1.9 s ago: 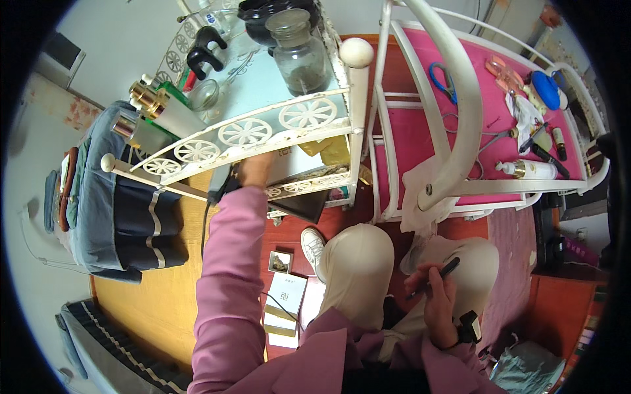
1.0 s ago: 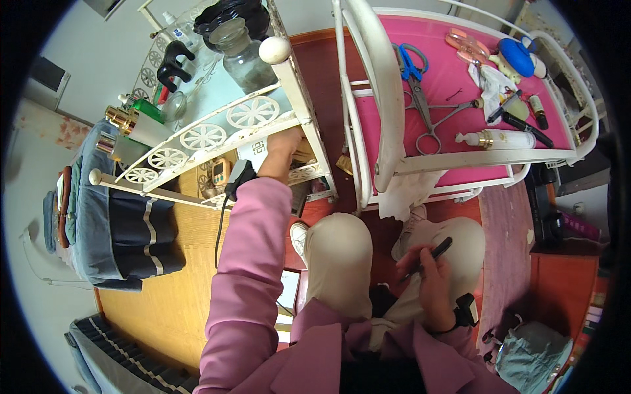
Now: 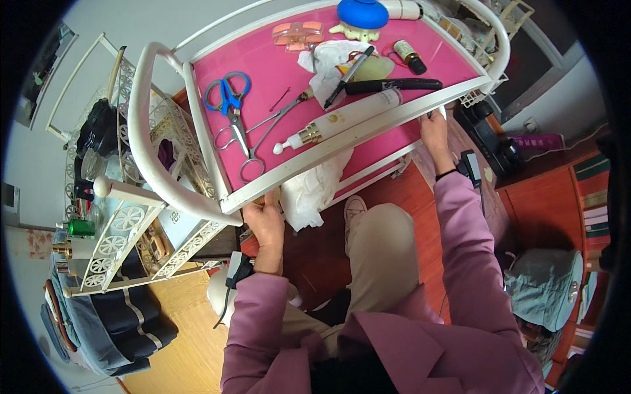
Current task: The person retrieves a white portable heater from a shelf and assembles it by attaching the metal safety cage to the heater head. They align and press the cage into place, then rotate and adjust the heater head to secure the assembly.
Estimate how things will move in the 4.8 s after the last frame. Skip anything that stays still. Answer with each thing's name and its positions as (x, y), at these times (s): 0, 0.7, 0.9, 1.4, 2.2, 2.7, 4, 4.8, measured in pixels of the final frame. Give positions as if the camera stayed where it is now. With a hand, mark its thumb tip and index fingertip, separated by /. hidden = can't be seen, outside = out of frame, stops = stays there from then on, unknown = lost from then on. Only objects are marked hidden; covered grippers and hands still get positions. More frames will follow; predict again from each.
black pen: (441, 115) (401, 114) (393, 114) (371, 114) stops
bunch of gold foil packets: (258, 201) (276, 177) (287, 227) (294, 268) (262, 311) hidden (258, 279) (302, 247)
small gold foil packet: (270, 191) (270, 191) (270, 191) (270, 191) (270, 191) (273, 192) (263, 257) (272, 236)
trolley with pink shelves: (330, 103) (348, 75) stops
white box with gold band: (181, 217) (181, 217) (181, 217) (181, 217) (181, 217) (181, 217) (181, 217) (186, 203)
left hand: (270, 187)/(259, 183) (286, 179)/(274, 170) (288, 224)/(281, 218) (287, 283)/(273, 275) (260, 320)/(244, 313) (245, 324)/(234, 320) (243, 295)/(236, 276) (222, 197)/(189, 198)
right hand: (420, 105)/(423, 102) (390, 113)/(400, 108) (380, 113)/(388, 108) (344, 207)/(342, 202) (290, 216)/(295, 211) (282, 209)/(283, 193) (275, 265)/(263, 251) (287, 270)/(277, 251)

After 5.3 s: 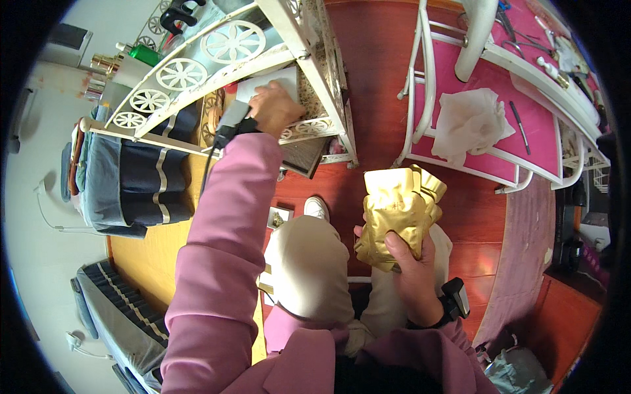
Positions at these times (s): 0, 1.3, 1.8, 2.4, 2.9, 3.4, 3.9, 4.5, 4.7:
bunch of gold foil packets: (398, 217) (395, 211) (386, 205) (393, 174) (409, 177) (417, 186) (406, 186) (401, 186) (396, 189)
small gold foil packet: (430, 184) (415, 184) hidden hidden hidden hidden hidden hidden hidden
white box with gold band: (268, 89) (284, 87) (210, 221) (285, 264) (286, 257) (288, 258) (277, 271) (284, 289) (285, 288)
white box with gold band: hidden (267, 253) (267, 253) (267, 253) (267, 253) (268, 261) (269, 256) (280, 277) (282, 277)
white box with gold band: hidden (271, 289) (271, 289) (271, 289) (271, 289) (271, 289) (269, 294) (287, 272) (289, 273)
left hand: (299, 107)/(272, 88) (253, 76)/(251, 78) (188, 247)/(192, 234) (289, 277)/(290, 278) (306, 254)/(304, 247) (319, 242)/(321, 236) (303, 259)/(305, 257) (300, 285)/(299, 286) (300, 284)/(301, 278)
right hand: (388, 234)/(386, 203) (387, 228)/(384, 198) (375, 230)/(380, 196) (390, 193)/(398, 168) (407, 198)/(415, 178) (409, 211)/(424, 184) (397, 211)/(409, 190) (396, 208)/(404, 188) (391, 208)/(400, 189)

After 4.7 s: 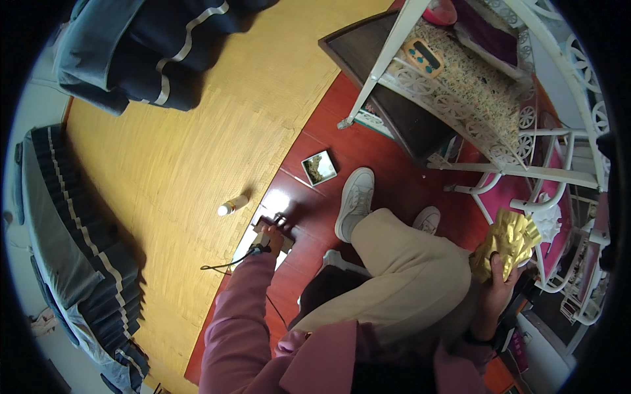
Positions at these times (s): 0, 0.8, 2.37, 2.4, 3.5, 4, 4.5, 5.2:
bunch of gold foil packets: (506, 244) (500, 250) (501, 237) (499, 234) hidden (441, 196) (408, 211) hidden
white box with gold band: (266, 241) (248, 253) stops
white box with gold band: (272, 230) hidden (460, 289) (460, 289) hidden hidden hidden hidden
white box with gold band: (275, 225) hidden (462, 281) (462, 281) hidden hidden hidden hidden
small square box of dried herbs: (318, 167) (264, 160) (262, 154) stops
purple cloth with bagged white pads: (488, 30) (488, 30) hidden hidden (479, 227) (403, 212) (388, 241) (389, 238)
pink bowl with spatula: (440, 12) (440, 12) (440, 12) (440, 12) (440, 12) (440, 12) (440, 12) (450, 26)
left hand: (280, 241)/(282, 233) (273, 183)/(270, 185) (449, 28)/(443, 14) (453, 25)/(447, 11) (464, 289)/(477, 279) (420, 248)/(434, 222) (431, 238)/(434, 219) (418, 206)/(418, 182)
right hand: (499, 258)/(503, 243) (491, 264)/(493, 245) (516, 255)/(513, 230) (515, 254)/(513, 229) (537, 271)/(531, 234) (430, 225)/(435, 206) (410, 224)/(411, 218) (467, 40)/(460, 45)

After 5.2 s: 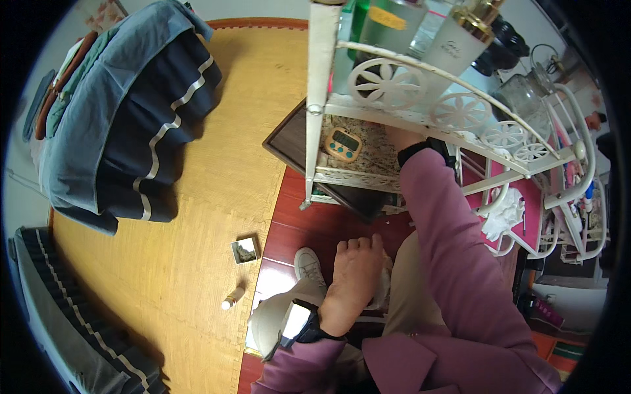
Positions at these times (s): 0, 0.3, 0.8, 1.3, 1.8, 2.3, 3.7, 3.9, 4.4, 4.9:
pink bowl with spatula: (361, 102) (365, 105) (384, 234) (348, 261) (336, 280) (349, 288) (340, 284) stops
orange digital timer: (343, 144) (343, 144) (343, 144) (343, 139) (367, 131) (382, 285) hidden hidden hidden hidden
dark wooden tray: (325, 167) (325, 167) (325, 167) (325, 167) (325, 167) (325, 167) (292, 144) (275, 145) (218, 172) (224, 174)
left hand: (378, 259)/(371, 241) (370, 254)/(367, 242) (379, 225)/(373, 219) (341, 250)/(340, 246) (327, 269)/(325, 270) (345, 283)/(338, 282) (282, 160)/(287, 159) (263, 166)/(267, 165) (216, 195)/(216, 196) (300, 191)/(299, 181)
right hand: (381, 96)/(377, 104) (376, 89)/(373, 103) (409, 215)/(411, 222) (345, 145)/(345, 124) (361, 144)/(370, 104) (373, 294)/(384, 274) (371, 193)/(368, 185) (370, 188)/(365, 181) (364, 209)/(369, 196) (441, 208)/(440, 213)

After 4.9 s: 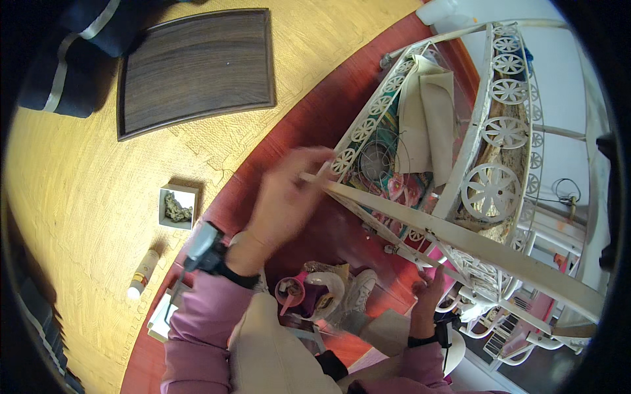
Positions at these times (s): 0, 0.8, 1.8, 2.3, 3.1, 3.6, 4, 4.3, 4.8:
ornate white metal trolley: (478, 163) (484, 177) (482, 198) stops
folded cream sheet: (427, 118) (427, 118) (429, 140) (424, 188) (257, 170) (224, 125) (222, 85) stops
thin white bag: hidden hidden hidden (424, 137) (424, 137) (443, 150) (419, 195) (413, 225) (341, 214)
left hand: (325, 177)/(330, 158) (401, 267)/(409, 246) (422, 107)/(414, 76) (428, 198)/(439, 186) (220, 201)/(214, 187) (188, 165)/(180, 153) (361, 222)/(378, 194) (402, 188)/(413, 180) (320, 181)/(310, 166)
right hand: (440, 268)/(433, 268) (462, 260)/(455, 259) (449, 282)/(443, 280) (443, 281)/(438, 277) (415, 174)/(419, 162) (457, 179)/(463, 172) (449, 232)/(438, 226) (440, 255)/(429, 252) (427, 251)/(419, 249)

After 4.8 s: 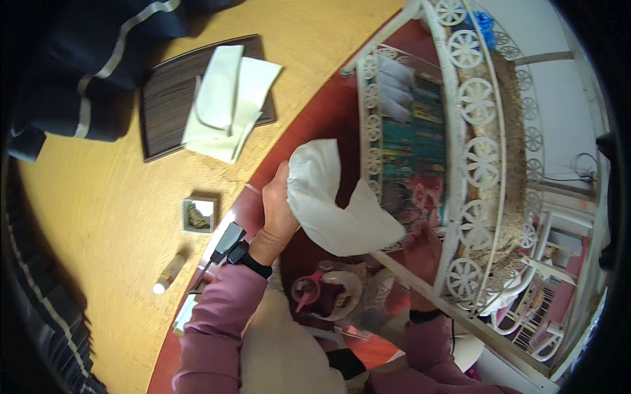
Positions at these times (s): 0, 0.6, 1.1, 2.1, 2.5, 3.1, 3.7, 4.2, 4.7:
thin white bag: (335, 207) (287, 254) (286, 259) (283, 243) (279, 240) (273, 229) (274, 242) stops
handful of small vials: hidden hidden hidden (284, 221) (279, 222) hidden hidden (270, 259) (263, 253)
left hand: (313, 179)/(303, 167) (284, 244)/(285, 232) (284, 270)/(274, 273) (250, 239)/(241, 256) (274, 262)/(278, 252) (271, 216)/(271, 212) (289, 242)/(293, 232) (276, 248)/(279, 239) (258, 245)/(271, 237)
right hand: (436, 241)/(427, 239) (289, 281)/(291, 262) (301, 272)/(295, 278) (314, 233)/(327, 247) (307, 240)/(318, 252) (299, 247)/(308, 262) (283, 262)/(294, 273) (287, 246)/(295, 240) (291, 245)/(293, 233)

